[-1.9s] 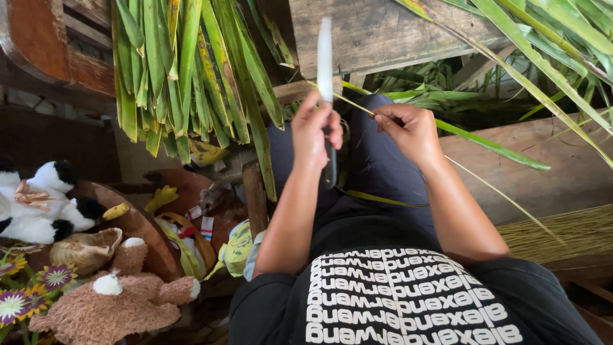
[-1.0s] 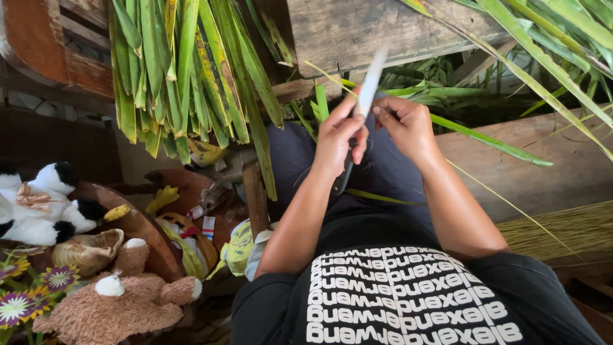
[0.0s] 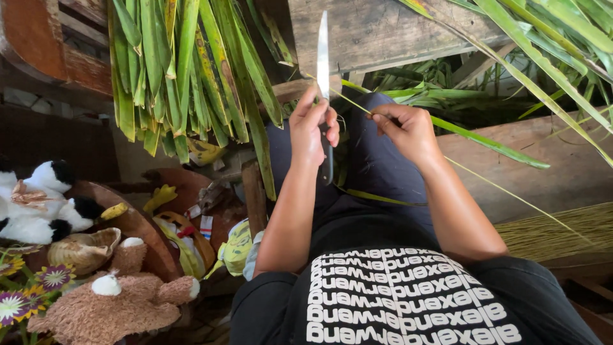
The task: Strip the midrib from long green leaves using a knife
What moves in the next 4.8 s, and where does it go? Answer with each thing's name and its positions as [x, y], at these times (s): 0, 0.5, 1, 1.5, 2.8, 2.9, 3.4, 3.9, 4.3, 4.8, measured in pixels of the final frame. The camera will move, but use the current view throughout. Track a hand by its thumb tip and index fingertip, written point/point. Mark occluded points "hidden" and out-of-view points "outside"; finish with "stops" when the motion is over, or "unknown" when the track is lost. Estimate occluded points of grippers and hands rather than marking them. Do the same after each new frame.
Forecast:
black-handled knife: [325, 98] [333, 103] [369, 125] [364, 124] [345, 106] [351, 110] [364, 124] [351, 125] [338, 122] [341, 120]
thin leaf midrib: [446, 157] [450, 163] [446, 159] [446, 156] [460, 161] [465, 162] [479, 169] [465, 164] [438, 152] [442, 153]
left hand: [324, 102]/[315, 82] [334, 108]/[321, 79] [372, 125]/[368, 91] [368, 121]/[366, 90] [349, 109]/[344, 83] [355, 111]/[351, 87] [368, 120]/[363, 92] [356, 118]/[351, 98] [342, 119]/[336, 98] [344, 119]/[341, 100]
right hand: [376, 116]/[370, 115] [385, 107]/[379, 107] [381, 114]/[376, 116] [377, 113]/[373, 114] [377, 116]/[373, 115] [377, 114]/[374, 112] [380, 117]/[374, 110] [370, 119]/[367, 112] [355, 115]/[351, 109] [358, 111]/[352, 103]

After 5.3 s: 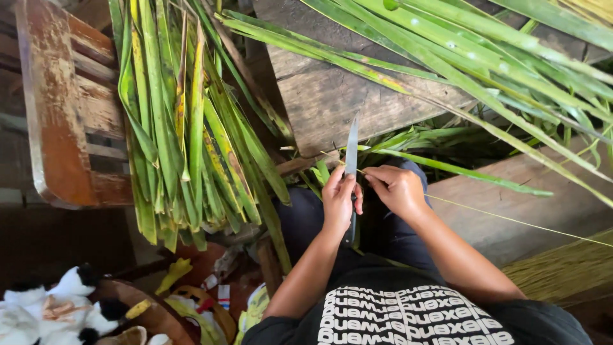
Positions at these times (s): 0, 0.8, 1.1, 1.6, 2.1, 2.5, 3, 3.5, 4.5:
black-handled knife: [351, 178] [354, 156] [347, 157] [350, 169] [345, 168] [369, 178] [358, 171] [345, 162] [332, 161]
thin leaf midrib: [471, 208] [488, 174] [496, 183] [475, 203] [444, 193] [429, 186] [434, 186] [449, 187] [449, 186]
left hand: [353, 177]/[347, 161] [357, 154]/[351, 141] [348, 155]/[341, 142] [353, 177]/[337, 152] [347, 174]/[337, 149] [371, 181]/[363, 153] [359, 175]/[352, 149] [348, 167]/[339, 146] [335, 166]/[327, 147]
right hand: [369, 177]/[362, 170] [387, 156]/[381, 151] [388, 162]/[381, 156] [385, 167]/[382, 161] [377, 171]/[372, 169] stops

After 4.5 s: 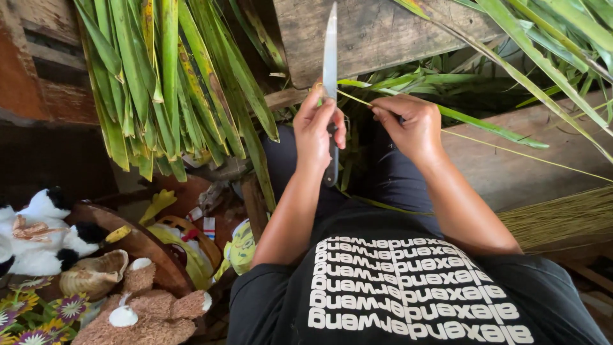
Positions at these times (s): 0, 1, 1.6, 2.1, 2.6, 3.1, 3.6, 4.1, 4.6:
black-handled knife: [329, 96] [344, 107] [307, 92] [354, 107] [337, 100] [343, 102] [320, 95] [305, 93] [368, 122]
thin leaf midrib: [458, 135] [456, 137] [463, 136] [460, 137] [464, 142] [459, 140] [462, 142] [421, 124] [413, 123]
left hand: [333, 103]/[325, 78] [347, 112]/[336, 82] [306, 97]/[298, 77] [356, 111]/[350, 83] [340, 107]/[329, 78] [344, 108]/[339, 79] [322, 102]/[309, 75] [308, 101]/[299, 76] [369, 128]/[360, 93]
right hand: [375, 109]/[371, 106] [363, 103]/[359, 99] [377, 102]/[371, 98] [370, 101]/[366, 99] [374, 101]/[371, 98] [371, 104]/[367, 104] [373, 103]/[370, 101] [378, 114]/[374, 111] [377, 111]/[373, 108]

